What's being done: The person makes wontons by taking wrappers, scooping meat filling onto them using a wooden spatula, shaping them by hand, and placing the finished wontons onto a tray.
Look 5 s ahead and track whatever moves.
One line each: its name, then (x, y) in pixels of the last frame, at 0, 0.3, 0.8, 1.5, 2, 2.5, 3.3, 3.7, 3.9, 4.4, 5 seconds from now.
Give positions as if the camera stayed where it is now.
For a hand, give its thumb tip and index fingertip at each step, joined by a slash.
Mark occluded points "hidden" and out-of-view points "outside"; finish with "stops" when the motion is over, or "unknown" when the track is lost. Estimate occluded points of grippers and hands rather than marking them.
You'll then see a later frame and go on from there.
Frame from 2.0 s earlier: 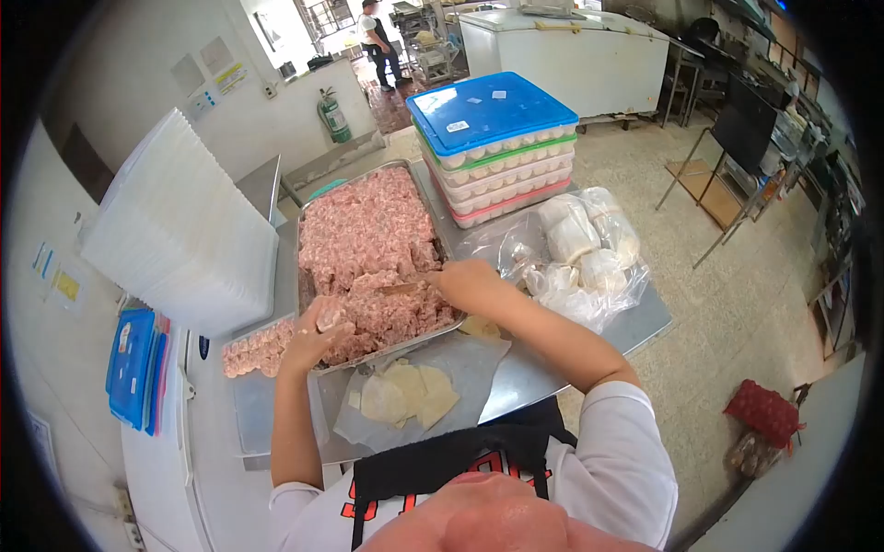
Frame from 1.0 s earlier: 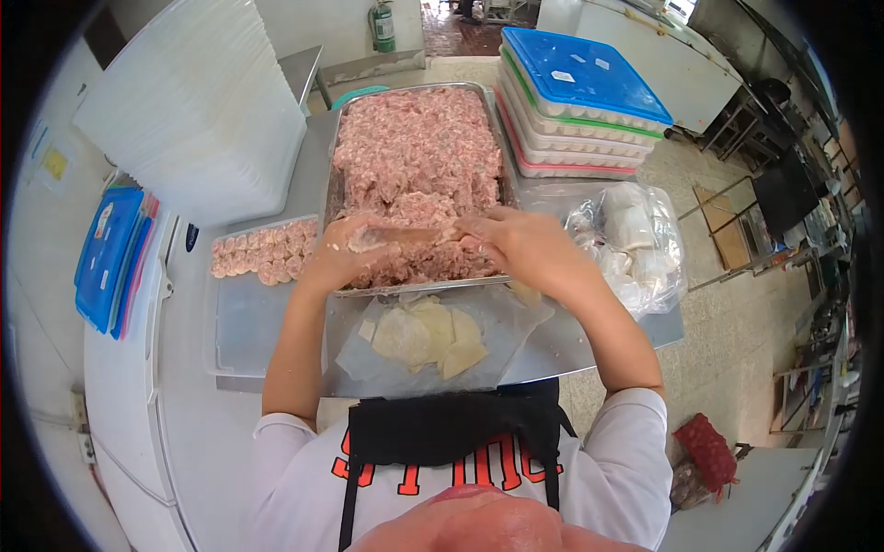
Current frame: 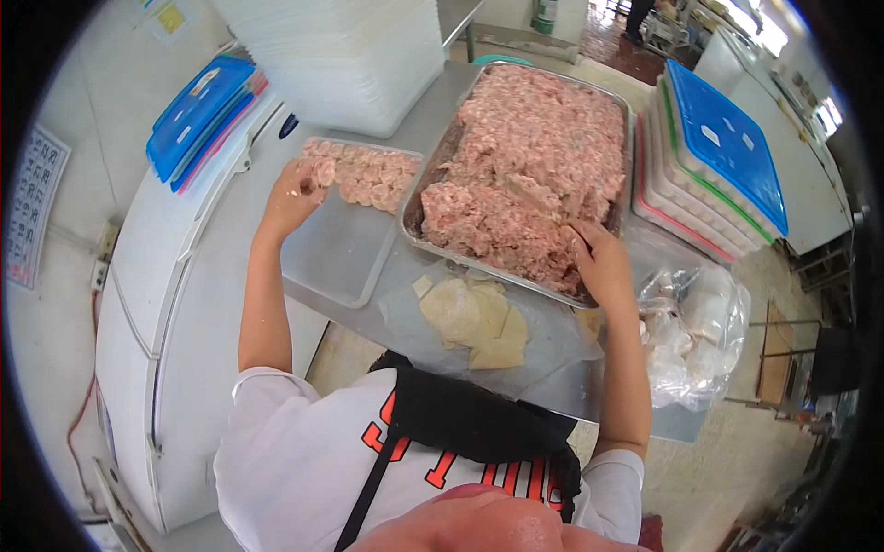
wooden spatula: (539, 206) (535, 207) (533, 207) (578, 251) (559, 263) (540, 276) (534, 265) (531, 260) (531, 197) (532, 217) (560, 210)
meat-filled wonton: (320, 172) (320, 177) (334, 184) stops
meat-filled wonton: hidden hidden hidden hidden (462, 315) (454, 315) (426, 262) (419, 220) (487, 192) (456, 172) (494, 168)
left hand: (328, 191)/(321, 159) (325, 193)/(312, 156) (333, 194)/(324, 152) (440, 282)/(455, 273) (450, 325)/(456, 308) (451, 318)/(452, 302) (407, 233)/(439, 229) (401, 197)/(423, 185) (447, 158)/(490, 153) (404, 133)/(462, 137) (503, 183)/(506, 115)
right hand: (574, 236)/(573, 223) (572, 236)/(573, 226) (567, 233)/(571, 223) (591, 249)/(600, 253) (576, 281)/(589, 287) (541, 279)/(561, 291) (565, 254)/(583, 260) (558, 266)/(558, 262) (545, 229)/(545, 215) (574, 246)/(565, 216) (590, 246)/(584, 239)

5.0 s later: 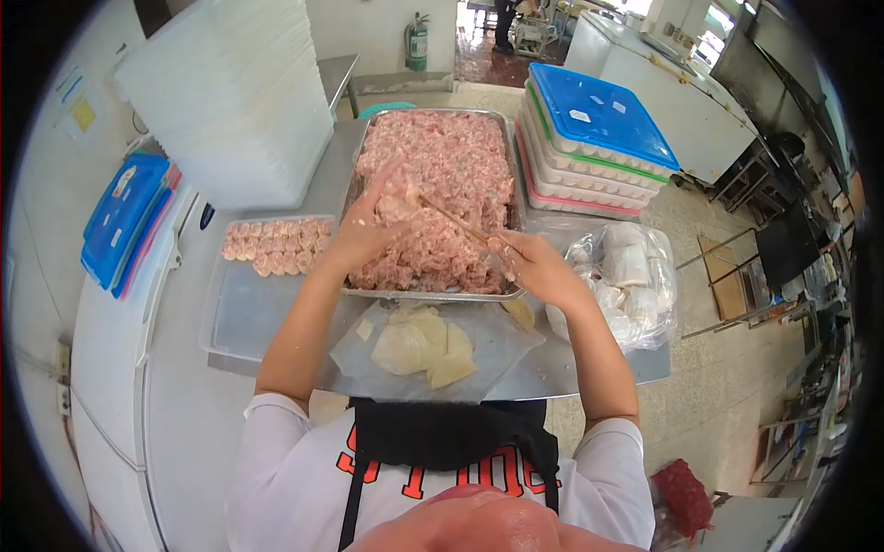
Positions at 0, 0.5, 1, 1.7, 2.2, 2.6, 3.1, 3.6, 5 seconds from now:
wooden spatula: (460, 224) (464, 225) (477, 224) (461, 225) (435, 264) (427, 246) (423, 266) (487, 242) (436, 229)
meat-filled wonton: (396, 207) (401, 225) (405, 206) (375, 219) (375, 247) (378, 234) (383, 255) (396, 249) (238, 279)
left hand: (406, 217)/(395, 159) (400, 195)/(414, 190) (414, 231)/(406, 190) (392, 230)/(380, 204) (403, 273)/(404, 252) (397, 259)/(397, 238) (404, 274)/(405, 245) (416, 269)/(413, 224) (249, 286)/(235, 264)
right hand: (493, 243)/(488, 241) (508, 262)/(510, 246) (521, 256)/(516, 244) (501, 253)/(491, 236) (482, 291)/(474, 276) (474, 267)/(469, 250) (473, 281)/(465, 265) (526, 264)/(525, 253) (469, 246)/(466, 233)

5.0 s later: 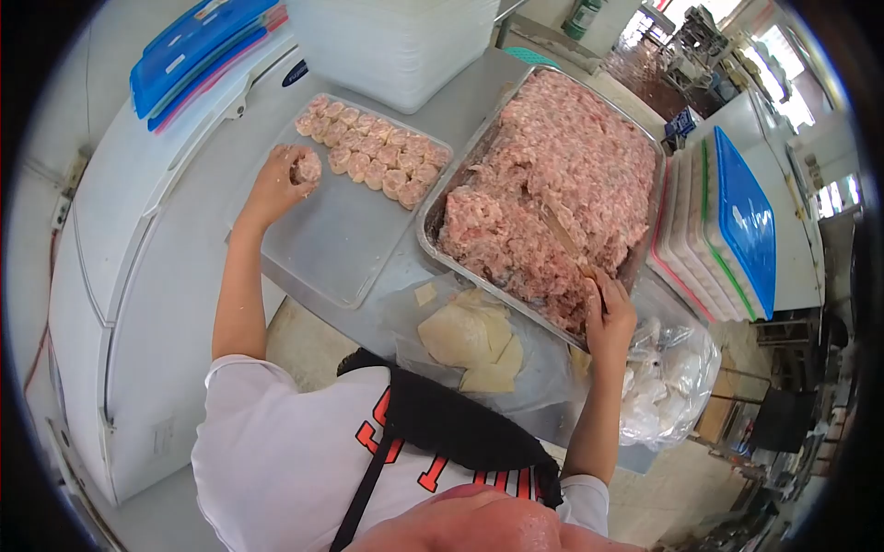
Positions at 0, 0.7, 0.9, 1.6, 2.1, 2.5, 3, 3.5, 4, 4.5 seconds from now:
wooden spatula: (568, 243) (563, 244) (562, 242) (589, 318) (564, 332) (569, 329) (594, 307) (553, 317) (575, 332) (583, 259)
meat-filled wonton: (305, 168) (324, 143) (323, 146) (323, 151) stops
meat-filled wonton: hidden hidden hidden hidden hidden (455, 341) (475, 329) (481, 290) (447, 236) (561, 224)
left hand: (313, 180)/(308, 148) (324, 159)/(320, 112) (318, 160)/(314, 118) (378, 195)/(390, 180) (501, 376)/(513, 362) (467, 330)/(470, 318) (472, 334)/(482, 323) (457, 278)/(473, 267) (434, 222)/(448, 210) (504, 158)/(563, 177)
right hand: (590, 285)/(594, 268) (588, 285)/(593, 271) (590, 284)/(593, 272) (612, 330)/(627, 339) (586, 348)/(603, 356) (595, 342)/(610, 344) (618, 319)/(624, 319) (557, 327)/(574, 333) (587, 340)/(594, 337) (590, 287)/(594, 266)

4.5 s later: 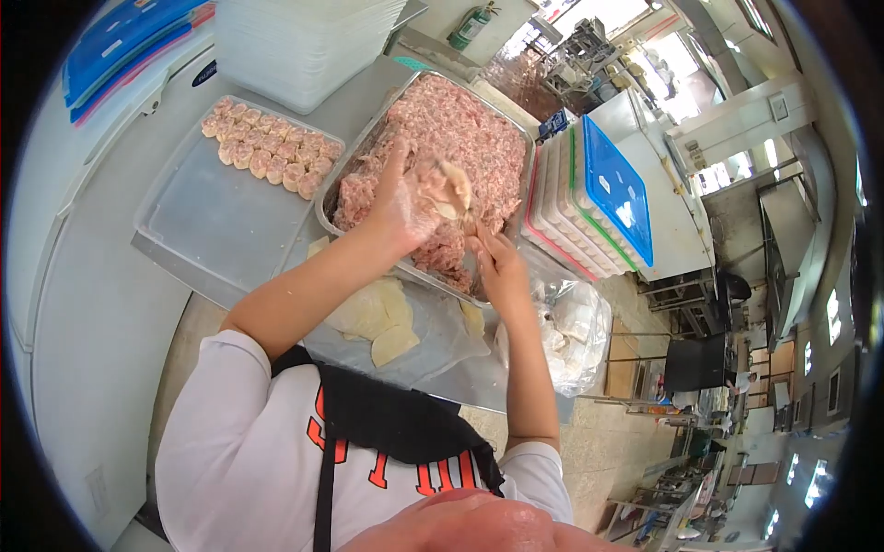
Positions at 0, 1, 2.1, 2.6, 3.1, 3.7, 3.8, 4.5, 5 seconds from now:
wooden spatula: (466, 221) (455, 237) (453, 224) (430, 209) (464, 201) (476, 199) (479, 195) (376, 186) (385, 246)
meat-filled wonton: (445, 189) (427, 211) (407, 201) (382, 184) (194, 144) (211, 152) stops
left hand: (397, 138)/(445, 152) (426, 253)/(454, 224) (414, 226)/(414, 196) (396, 208)/(392, 181) (196, 151)/(193, 123) (212, 160)/(211, 116) (212, 156)/(214, 112) (346, 296)/(350, 281) (342, 312)/(343, 294)
right hand: (474, 243)/(476, 227) (491, 286)/(485, 270) (495, 262)/(496, 242) (463, 247)/(460, 234) (474, 240)/(473, 230) (481, 240)/(477, 234) (482, 239)/(477, 231) (408, 199)/(416, 200) (405, 254)/(405, 249)

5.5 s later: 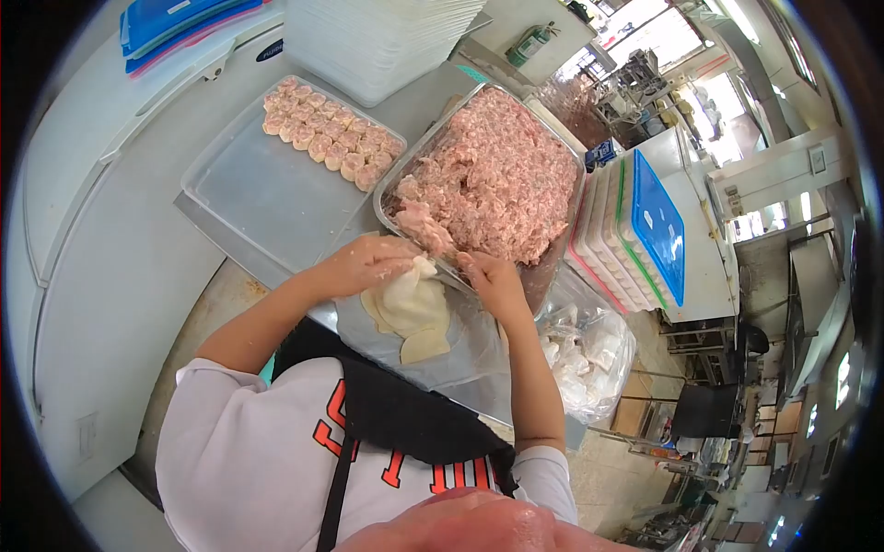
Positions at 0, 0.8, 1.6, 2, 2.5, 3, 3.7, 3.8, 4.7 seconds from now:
wooden spatula: (445, 248) (478, 207) (501, 241) (489, 231) (492, 237) (475, 213) (504, 220) stops
meat-filled wonton: (405, 287) (451, 171) (477, 209) (472, 204) (465, 213) (451, 191) (254, 110) stops
left hand: (406, 266)/(416, 265) (420, 123)/(461, 142) (484, 246)/(500, 215) (468, 227)/(477, 201) (469, 245)/(480, 211) (467, 224)/(470, 186) (256, 119)/(260, 81) (259, 120)/(267, 81) (260, 126)/(267, 85)
right hand: (463, 259)/(461, 261) (504, 259)/(506, 234) (522, 289)/(519, 270) (520, 275)/(521, 254) (521, 278)/(521, 260) (517, 261)/(517, 243) (525, 257)/(528, 247) stops

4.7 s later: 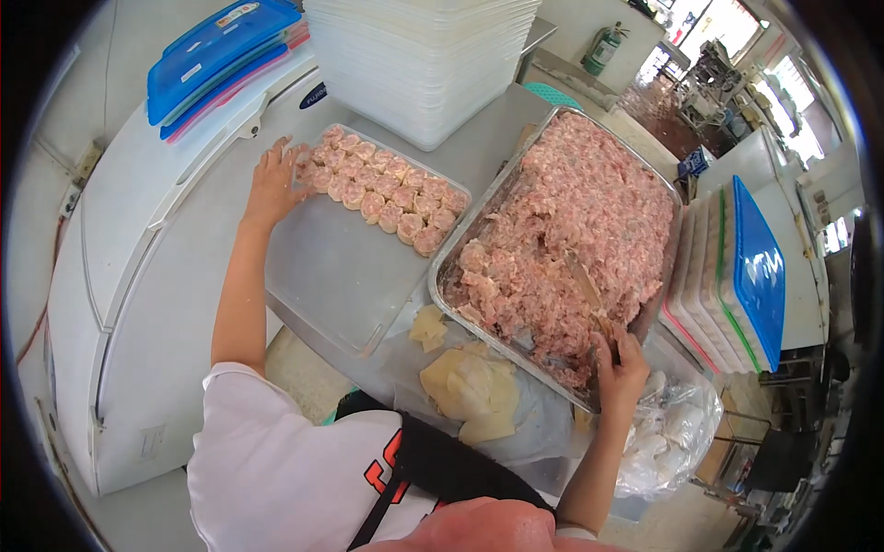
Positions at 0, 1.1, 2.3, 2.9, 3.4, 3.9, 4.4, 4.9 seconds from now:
wooden spatula: (590, 295) (544, 333) (598, 314) (581, 314) (594, 361) (596, 335) (611, 339) (571, 352)
meat-filled wonton: hidden (426, 353) (528, 305) (548, 298) (536, 285) (574, 289) (548, 263) (546, 310)
left hand: (305, 186)/(303, 143) (423, 348)/(434, 334) (512, 259)/(543, 263) (529, 235)/(571, 261) (529, 224)/(567, 255) (577, 313)/(615, 239) (563, 302)/(569, 259) (547, 348)/(586, 305)
right hand: (603, 338)/(611, 323) (566, 340)/(575, 343) (603, 332)/(585, 325) (602, 369)/(609, 345) (618, 417)/(624, 389) (605, 378)/(598, 364) (617, 409)/(635, 378) (588, 408)/(589, 378)

